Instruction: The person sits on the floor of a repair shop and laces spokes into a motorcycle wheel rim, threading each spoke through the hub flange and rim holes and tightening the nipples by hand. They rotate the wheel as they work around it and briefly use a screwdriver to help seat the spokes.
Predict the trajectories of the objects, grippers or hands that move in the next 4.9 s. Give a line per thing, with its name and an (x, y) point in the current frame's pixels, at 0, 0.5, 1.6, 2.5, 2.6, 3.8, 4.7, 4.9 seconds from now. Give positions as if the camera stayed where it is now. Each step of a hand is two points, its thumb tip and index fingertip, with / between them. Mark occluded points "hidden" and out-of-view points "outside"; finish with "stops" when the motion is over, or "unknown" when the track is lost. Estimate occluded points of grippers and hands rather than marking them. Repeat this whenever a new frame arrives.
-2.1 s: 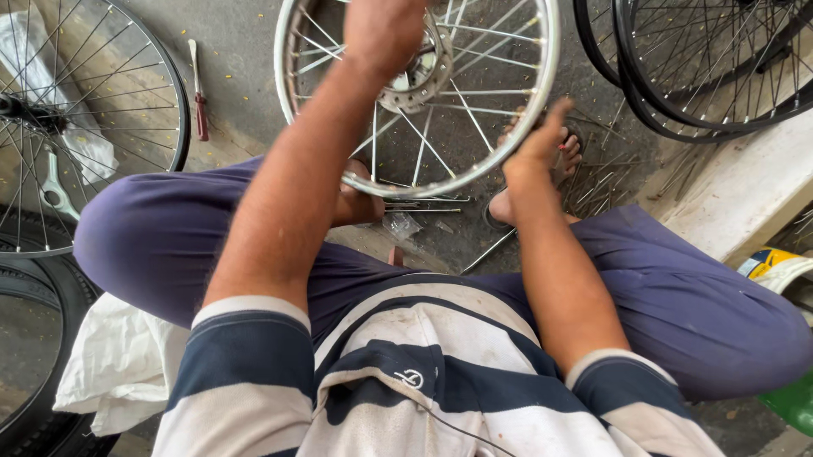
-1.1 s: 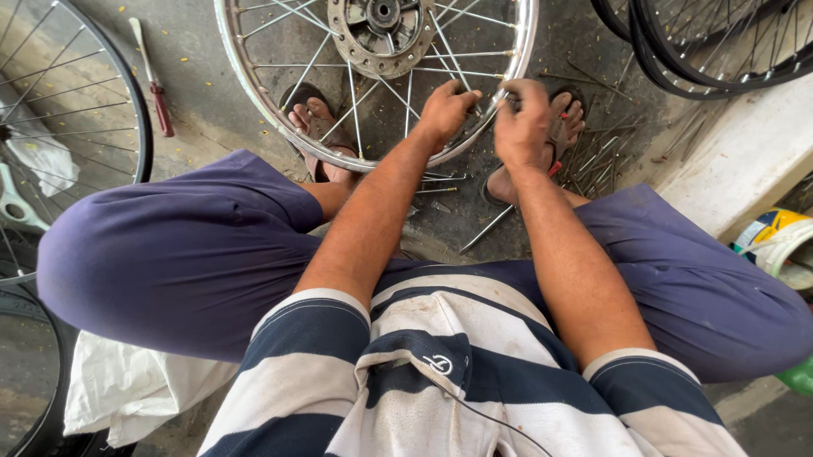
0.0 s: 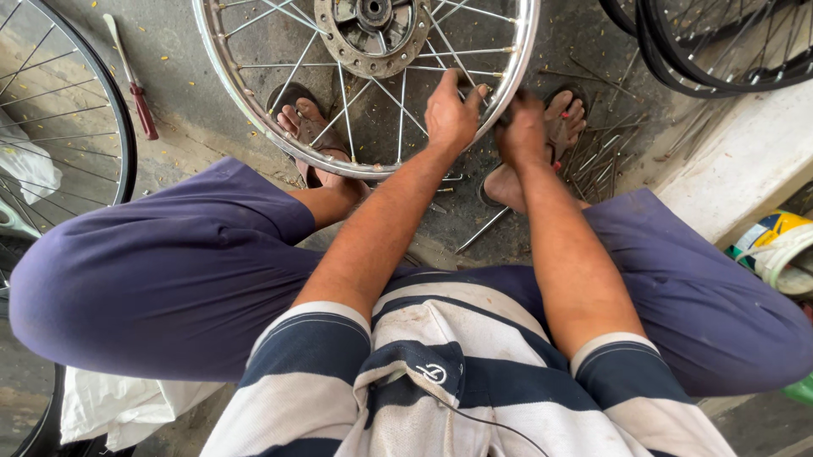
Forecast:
silver spoked motorcycle wheel: (368, 20) (367, 33) (399, 33) (377, 29) (375, 30) (372, 29) (350, 22) (343, 13)
left hand: (483, 86)/(466, 80) (488, 90)/(471, 91) (517, 115)/(497, 104) (488, 107)/(473, 105) (487, 106)/(471, 104) (484, 112)/(470, 98) (472, 127)/(472, 103) (461, 117)/(463, 100)
right hand: (502, 121)/(507, 91) (478, 136)/(471, 119) (410, 71)/(395, 59) (520, 129)/(523, 120) (511, 140)/(511, 130) (487, 129)/(485, 121) (671, 141)/(685, 111) (703, 159)/(722, 135)

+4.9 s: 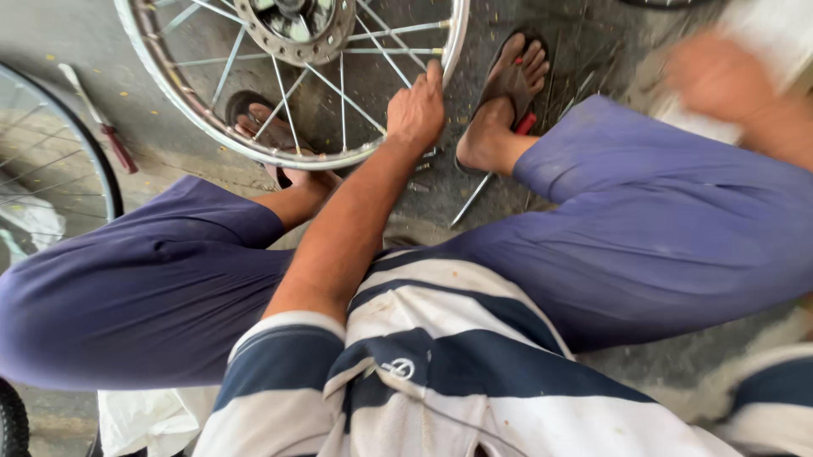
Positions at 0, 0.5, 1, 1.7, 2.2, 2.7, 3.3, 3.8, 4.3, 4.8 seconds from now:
silver spoked motorcycle wheel: (292, 13) (261, 9) outside outside outside outside outside outside outside outside
long screwdriver with bright red handle: (484, 182) hidden hidden (488, 137) (486, 140) (488, 137) (508, 135) (504, 142) (509, 149) (502, 158)
left hand: (433, 91)/(432, 73) (382, 108)/(378, 77) (401, 68)/(389, 35) (417, 50)/(397, 13) (422, 52)/(400, 15) (424, 57)/(401, 8) (432, 50)/(393, 3) (442, 61)/(401, 10) stops
right hand: (708, 79)/(725, 47) (713, 95)/(736, 71) unknown

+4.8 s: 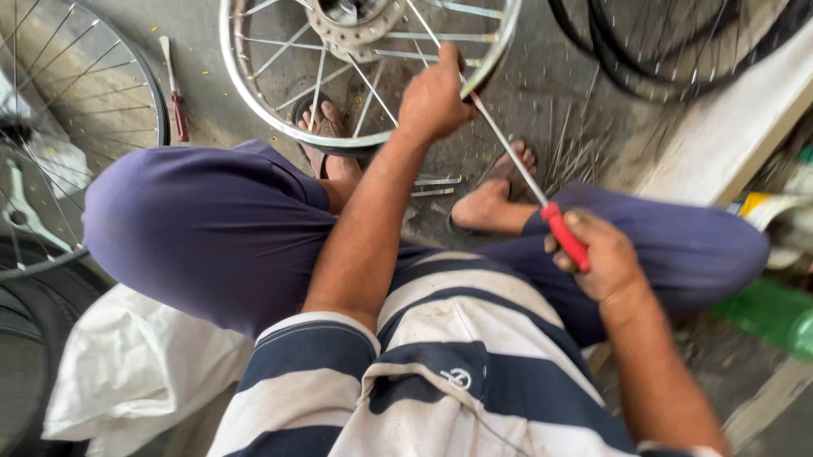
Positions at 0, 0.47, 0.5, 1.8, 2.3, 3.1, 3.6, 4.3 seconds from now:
silver spoked motorcycle wheel: (363, 23) (358, 22) (358, 17) (358, 30) (346, 41) (362, 47) (367, 17) (367, 17)
long screwdriver with bright red handle: (528, 179) (531, 174) (528, 181) (530, 165) (540, 126) (494, 90) stops
thin silver spoke: hidden hidden hidden hidden hidden hidden (435, 170) (455, 158)
left hand: (474, 105)/(453, 61) (454, 119)/(433, 67) (453, 118)/(432, 67) (464, 107)/(445, 60) (441, 109)/(429, 71) (427, 67)/(405, 64) (432, 115)/(416, 120) (458, 113)/(455, 102)
right hand: (566, 217)/(567, 207) (547, 218)/(556, 208) (544, 221)/(548, 211) (549, 226)/(565, 203) (543, 181)/(557, 154) (430, 202)/(428, 198) (460, 183)/(453, 177) (461, 170)/(465, 161)

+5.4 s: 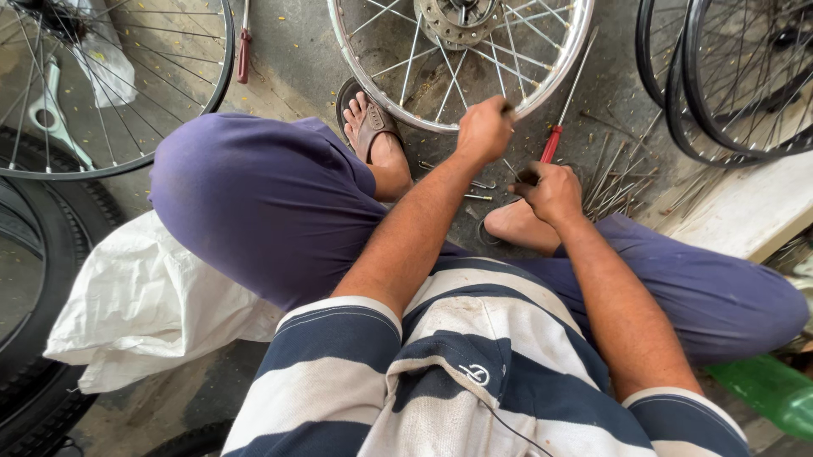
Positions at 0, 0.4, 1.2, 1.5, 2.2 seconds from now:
silver spoked motorcycle wheel: (459, 13) outside outside outside outside
thin silver spoke: (509, 165) (549, 112) (551, 57) (552, 32) (570, 32)
left hand: (514, 110)/(509, 109) (488, 121)/(478, 117) (494, 151)/(486, 155) (501, 148)/(492, 151) (536, 120)/(528, 125)
right hand: (515, 181)/(523, 178) (566, 133)/(559, 115) (494, 32)/(503, 38) (473, 40)/(471, 41) (620, 115)/(618, 114)

